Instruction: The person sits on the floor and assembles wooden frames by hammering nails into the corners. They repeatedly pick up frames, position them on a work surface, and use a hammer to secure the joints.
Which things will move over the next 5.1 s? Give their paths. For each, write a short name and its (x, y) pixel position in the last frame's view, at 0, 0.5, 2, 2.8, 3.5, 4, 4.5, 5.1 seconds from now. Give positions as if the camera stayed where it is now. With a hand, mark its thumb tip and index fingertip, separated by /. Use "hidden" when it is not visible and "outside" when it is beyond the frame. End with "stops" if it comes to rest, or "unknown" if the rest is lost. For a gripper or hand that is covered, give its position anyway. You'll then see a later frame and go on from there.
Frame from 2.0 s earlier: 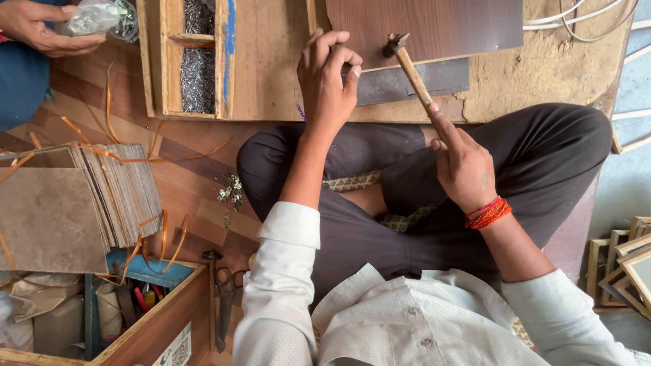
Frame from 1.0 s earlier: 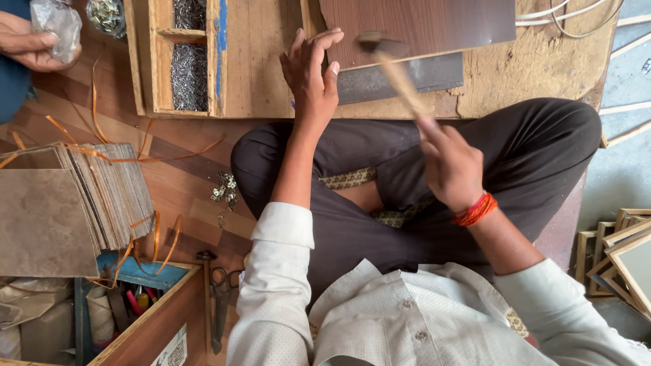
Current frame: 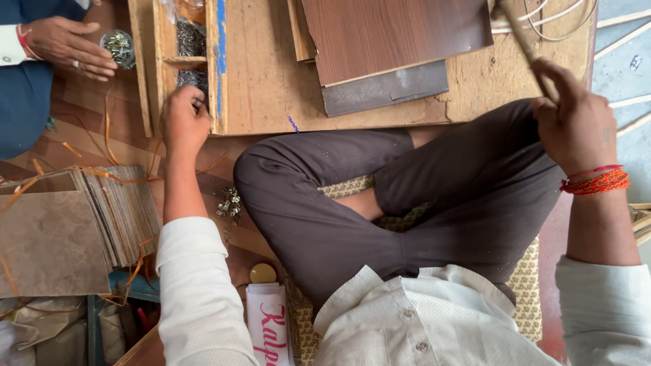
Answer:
wooden-handled hammer: (531, 59) (469, 87) (484, 63) (444, 217) (437, 219) stops
wooden frame with dark brown backing panel: (397, 25) (397, 25) (386, 31) (386, 16) (384, 27) (373, 26) (343, 34) (340, 47)
left hand: (201, 107)/(201, 102) (304, 63)/(303, 53) (368, 65)/(373, 15) (374, 84)/(386, 57) (284, 57)/(284, 56) (314, 76)/(317, 69) (195, 88)/(190, 80) (198, 102)/(198, 99)
right hand: (538, 102)/(547, 64) (480, 132)/(484, 99) (479, 127)/(487, 88) (460, 244)/(446, 210) (448, 106)/(449, 75) (364, 133)/(362, 113) (401, 87)/(402, 70) (399, 83)/(405, 65)

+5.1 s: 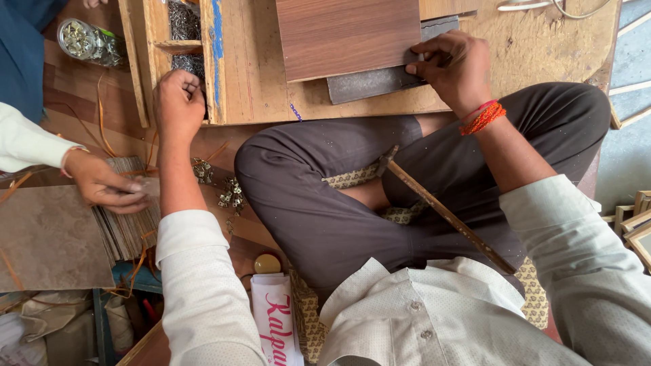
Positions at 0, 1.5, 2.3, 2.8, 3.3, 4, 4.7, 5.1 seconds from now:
wooden-handled hammer: (446, 213) (446, 213) (487, 75) (484, 69) (492, 79) (458, 84) (457, 83) (488, 89)
left hand: (197, 89)/(197, 86) (402, 46)/(407, 34) (415, 49)/(409, 41) (411, 48)/(406, 40) (400, 46)/(407, 23) (400, 42)/(402, 13) (196, 87)/(196, 79) (197, 83)/(196, 79)
right hand: (411, 67)/(417, 47) (424, 158)/(422, 132) (494, 139)/(506, 96) (492, 133)/(502, 96) (493, 132)/(499, 96) (472, 135)/(470, 100) (472, 138)/(470, 100) (478, 139)/(494, 106)

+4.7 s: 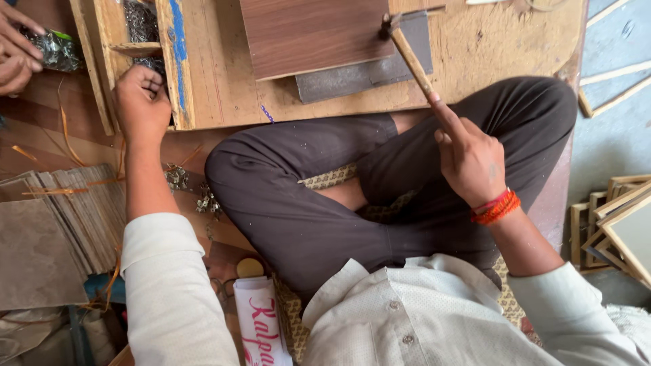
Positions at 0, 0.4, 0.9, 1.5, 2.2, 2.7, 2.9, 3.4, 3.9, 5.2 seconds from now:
wooden-handled hammer: (422, 81) (454, 86) outside (418, 10) (417, 37) (436, 85) (444, 87) (455, 83) (480, 128) (437, 90)
wooden frame with dark brown backing panel: (315, 26) (315, 26) (314, 7) (295, 11) (301, 4) (305, 14) (305, 12) (308, 16) (309, 20) (315, 32)
left hand: (161, 91)/(160, 83) (161, 87)/(160, 84) (151, 72)/(146, 81) (168, 75)/(161, 68) (228, 41)/(223, 44) (364, 33)/(367, 23) (395, 32)/(391, 29) (395, 43)/(391, 42) (380, 47)/(392, 15) (212, 34)/(215, 15)
right hand: (441, 136)/(437, 98) (447, 137)/(461, 103) outside (384, 37)/(396, 17) (382, 56)/(398, 40) (432, 132)/(448, 89) (440, 137)/(459, 93) (456, 133)/(467, 91) (462, 127)/(481, 94) (438, 140)/(443, 98)

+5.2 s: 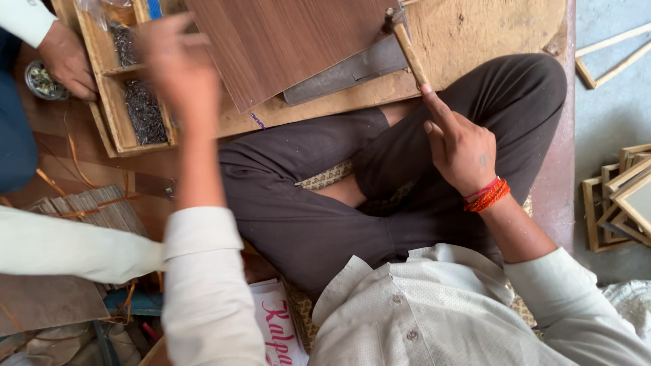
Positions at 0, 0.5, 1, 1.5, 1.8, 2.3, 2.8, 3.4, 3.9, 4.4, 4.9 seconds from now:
wooden-handled hammer: (420, 79) (413, 80) (410, 75) (379, 94) (375, 95) (372, 86) (370, 73) (377, 80) (361, 101) (422, 189) (411, 211)
wooden frame with dark brown backing panel: (287, 33) (287, 33) (287, 33) (287, 33) (297, 44) (296, 39) (282, 35) (286, 28) (283, 33) (278, 15) (333, 88)
left hand: (197, 50)/(198, 32) (156, 98)/(153, 93) (146, 96)/(140, 98) (259, 70)/(260, 66) (319, 62)/(311, 63) (314, 64)/(309, 57) (308, 67)/(281, 23) (311, 65)/(282, 22) (310, 68)/(278, 22) (249, 93)/(218, 86) (205, 55)/(207, 47)
right hand: (428, 128)/(427, 87) (423, 126)/(422, 87) (423, 124)/(420, 86) (402, 137)/(396, 99) (404, 141)/(391, 102) (405, 133)/(393, 100) (409, 122)/(395, 93) (407, 135)/(400, 110) (402, 142)/(385, 112) (437, 215)/(431, 185) (528, 30)/(495, 9)

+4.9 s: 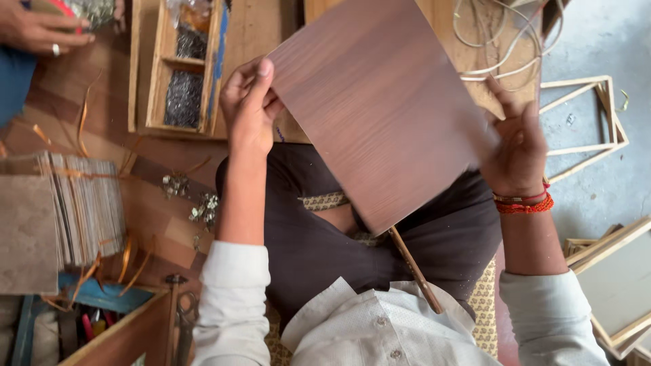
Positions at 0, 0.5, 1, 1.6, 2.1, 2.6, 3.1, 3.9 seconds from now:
wooden-handled hammer: (400, 244) (400, 244) (400, 244) (405, 235) (419, 174) (404, 142) stops
wooden frame with dark brown backing panel: (376, 110) (372, 72) (360, 77) (360, 77) (360, 77) (362, 87) (363, 80) (365, 67)
left hand: (265, 67)/(265, 63) (309, 128)/(307, 116) (195, 107)/(195, 97) (190, 99)/(184, 100) (321, 95)/(320, 94) (357, 109)/(352, 107) (351, 109)/(349, 106) (344, 110)/(344, 72)
right hand: (513, 113)/(489, 96) (456, 89)/(466, 68) (409, 169)/(405, 143) (403, 251)/(400, 213) (418, 203)/(426, 175) (419, 185)/(419, 154) (419, 181)/(421, 152) (416, 183)/(411, 152)

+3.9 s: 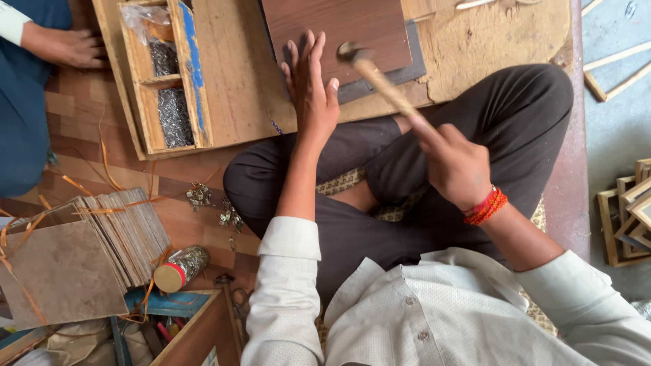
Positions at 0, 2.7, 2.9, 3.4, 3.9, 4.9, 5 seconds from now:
wooden-handled hammer: (401, 102) (434, 208) stops
wooden frame with dark brown backing panel: (336, 30) (362, 77) (376, 107) (445, 168) (490, 146) (573, 105) (559, 102)
large metal scissors: (244, 310) (244, 310) (236, 304) (394, 111) (392, 100) (557, 46) (558, 39)
left hand: (335, 79)/(322, 38) (258, 310)/(239, 309) (239, 297)/(229, 300) (394, 119)/(370, 80) (373, 116)/(363, 66) (459, 165)/(442, 49) (463, 157)/(437, 49)
right hand: (427, 145)/(414, 113) (462, 77)/(467, 32) (448, 86)/(459, 38) (433, 146)/(460, 126) (403, 94)/(374, 104) (559, 89)/(563, 16) (560, 87)/(564, 14)

